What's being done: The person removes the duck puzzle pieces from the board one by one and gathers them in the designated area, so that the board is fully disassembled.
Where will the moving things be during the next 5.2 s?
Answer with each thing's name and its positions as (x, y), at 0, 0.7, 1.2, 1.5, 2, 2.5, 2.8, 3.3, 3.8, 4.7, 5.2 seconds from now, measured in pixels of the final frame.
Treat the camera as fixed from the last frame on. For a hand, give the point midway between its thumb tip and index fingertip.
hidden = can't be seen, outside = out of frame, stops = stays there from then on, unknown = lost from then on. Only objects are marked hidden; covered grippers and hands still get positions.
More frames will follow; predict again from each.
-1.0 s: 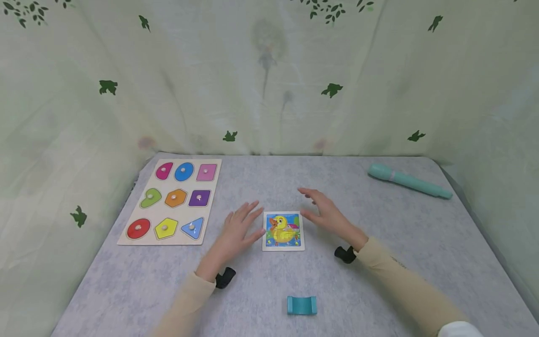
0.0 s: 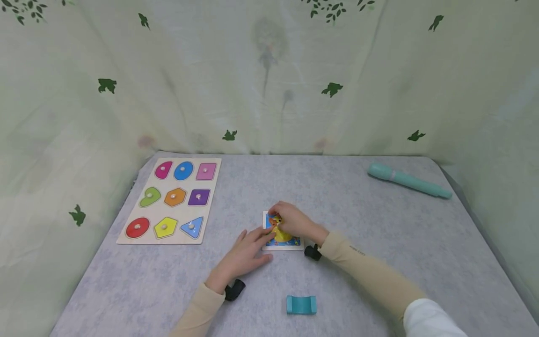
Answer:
blue puzzle piece with duck beak: (271, 220) (272, 218) (277, 216) (304, 211) (315, 211) stops
puzzle piece with duck head: (280, 221) (280, 221) (280, 221) (280, 221) (280, 221) (280, 221) (280, 221) (283, 221) (282, 220) (298, 208) (329, 211)
right hand: (267, 220) (265, 218) (270, 210) (297, 204) (306, 207) (296, 208) (277, 217) (273, 222) (275, 219) (291, 204) (322, 206)

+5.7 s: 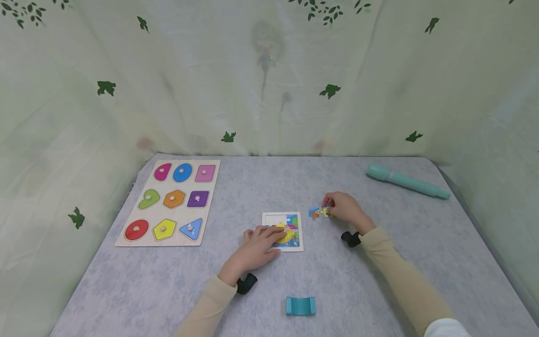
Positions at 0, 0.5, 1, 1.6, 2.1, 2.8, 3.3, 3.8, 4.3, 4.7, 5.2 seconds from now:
blue puzzle piece with green tree: (292, 220) (292, 220) (294, 220) (291, 219) (320, 210) (342, 211) stops
right hand: (320, 209) (292, 218) (284, 225) (281, 217) (311, 208) (334, 209) (333, 209) (296, 224) (287, 229) (285, 228) (293, 223)

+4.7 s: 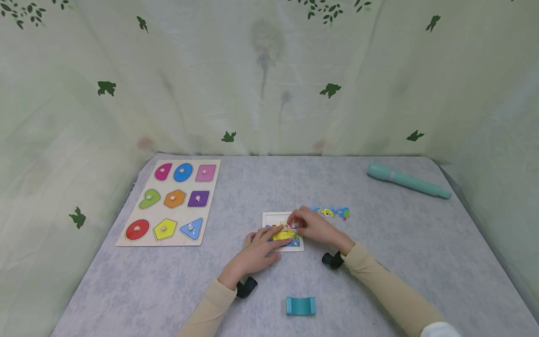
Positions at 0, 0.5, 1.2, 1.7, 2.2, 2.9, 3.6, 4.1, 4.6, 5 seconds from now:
pink puzzle piece with duck tail: (293, 229) (300, 226) (345, 226) stops
yellow duck body puzzle piece: (284, 231) (284, 231) (284, 231) (284, 231) (284, 231) (282, 231) (281, 229) (291, 226) (328, 225) (329, 225)
right hand: (285, 228) (294, 223) (336, 221) (336, 222) (330, 220) (280, 227) (275, 225) (284, 221) (319, 219) (322, 219)

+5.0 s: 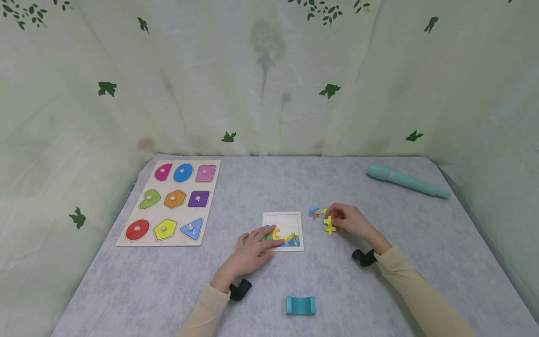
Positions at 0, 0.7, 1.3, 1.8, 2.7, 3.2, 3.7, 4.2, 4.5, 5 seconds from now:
blue puzzle piece with duck chest: (272, 232) (272, 232) (272, 232) (272, 230) (273, 228) (306, 226) (315, 225) stops
left hand: (270, 247) (271, 247) (260, 247) (259, 248) unknown
right hand: (322, 219) (320, 219) (285, 223) (269, 227) (268, 224) (298, 222) (307, 222) (307, 223) (303, 223) (285, 233)

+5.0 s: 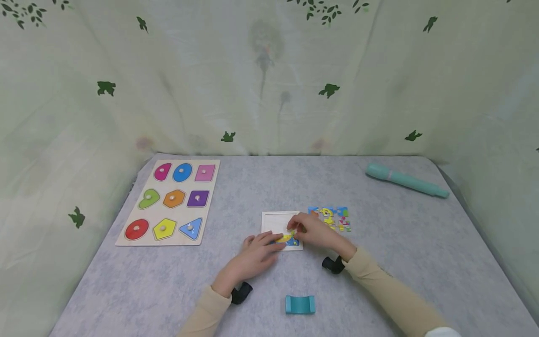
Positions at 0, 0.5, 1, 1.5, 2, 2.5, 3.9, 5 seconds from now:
blue and yellow corner puzzle piece: (294, 240) (293, 240) (293, 240) (309, 236) (346, 241) stops
puzzle piece with duck belly and water: (282, 241) (282, 241) (282, 241) (282, 241) (282, 241) (282, 241) (281, 240) (306, 238)
right hand: (285, 233) (283, 234) (283, 235) (302, 230) (337, 233) (338, 235) (278, 238) (300, 234)

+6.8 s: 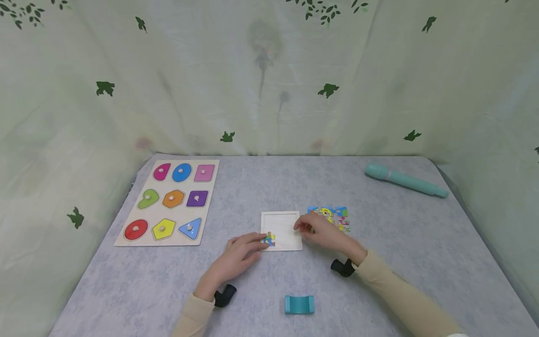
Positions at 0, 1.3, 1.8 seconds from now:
blue and green corner puzzle piece: (270, 240) (269, 240) (289, 237)
right hand: (291, 232) (261, 236) (281, 231)

